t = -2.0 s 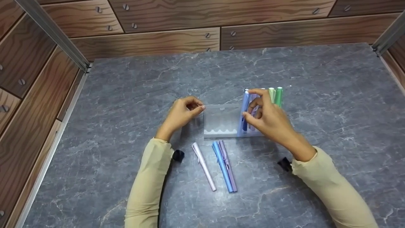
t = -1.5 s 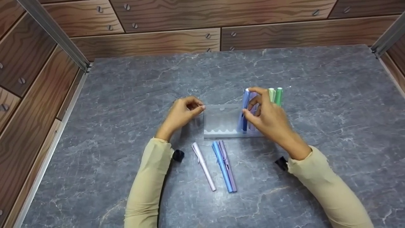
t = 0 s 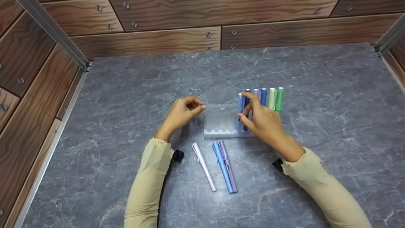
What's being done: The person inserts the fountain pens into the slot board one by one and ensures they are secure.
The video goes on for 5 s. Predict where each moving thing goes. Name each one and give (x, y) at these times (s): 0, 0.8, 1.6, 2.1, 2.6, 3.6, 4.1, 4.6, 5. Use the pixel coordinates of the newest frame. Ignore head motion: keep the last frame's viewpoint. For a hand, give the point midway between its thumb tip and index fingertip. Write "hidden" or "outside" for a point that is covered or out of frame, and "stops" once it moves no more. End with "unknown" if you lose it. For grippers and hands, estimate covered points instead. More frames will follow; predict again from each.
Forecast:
right hand: (245, 108) (243, 119) (233, 140) (230, 148) (227, 152) (227, 152) (227, 153) (229, 153) (230, 154)

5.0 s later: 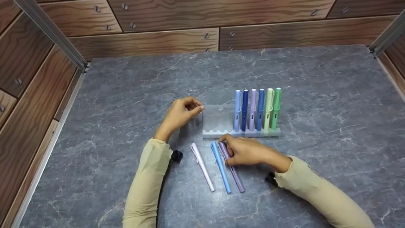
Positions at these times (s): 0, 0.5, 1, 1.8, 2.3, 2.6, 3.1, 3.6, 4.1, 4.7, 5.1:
dark purple fountain pen: (232, 167) (231, 167) (232, 161) (233, 141) (233, 131) (233, 123) (232, 114) stops
right hand: (229, 155) (229, 153) (231, 147) (235, 128) (237, 118) (238, 111) (238, 105) (238, 104) (238, 103) (237, 106) (236, 108)

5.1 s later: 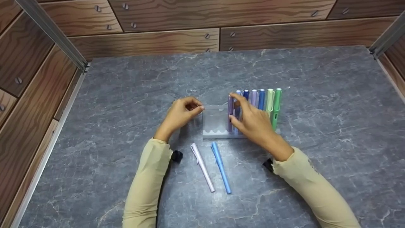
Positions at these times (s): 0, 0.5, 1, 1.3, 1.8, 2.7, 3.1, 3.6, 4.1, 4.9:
right hand: (236, 108) (235, 108) (236, 111) (233, 120) (229, 136) (221, 153) stops

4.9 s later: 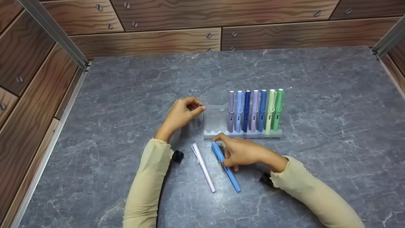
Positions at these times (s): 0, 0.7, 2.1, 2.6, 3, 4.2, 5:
sky blue fountain pen: (227, 167) (228, 161) (227, 123) (229, 116) (229, 115) (224, 117) (223, 114)
right hand: (222, 155) (225, 149) (232, 114) (235, 108) (235, 109) (229, 113) (227, 109)

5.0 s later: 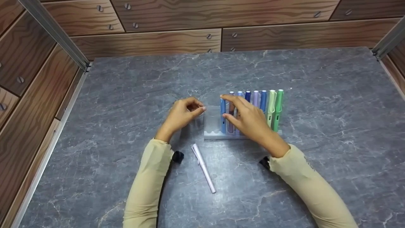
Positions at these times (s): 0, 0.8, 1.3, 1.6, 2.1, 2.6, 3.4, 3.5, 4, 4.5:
right hand: (227, 109) (231, 113) (221, 128) (213, 137) (204, 145) (201, 154) (200, 158) stops

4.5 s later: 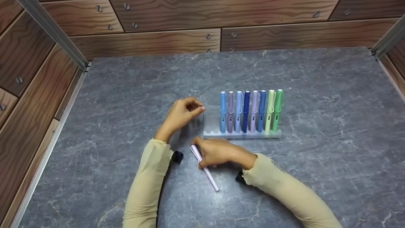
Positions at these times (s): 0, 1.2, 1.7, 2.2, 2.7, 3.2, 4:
pale lilac fountain pen: (205, 168) (207, 164) (210, 152) (215, 138) (215, 127) (217, 117) (217, 115)
right hand: (202, 159) (205, 154) (209, 142) (216, 128) (219, 118) (223, 111) (223, 110)

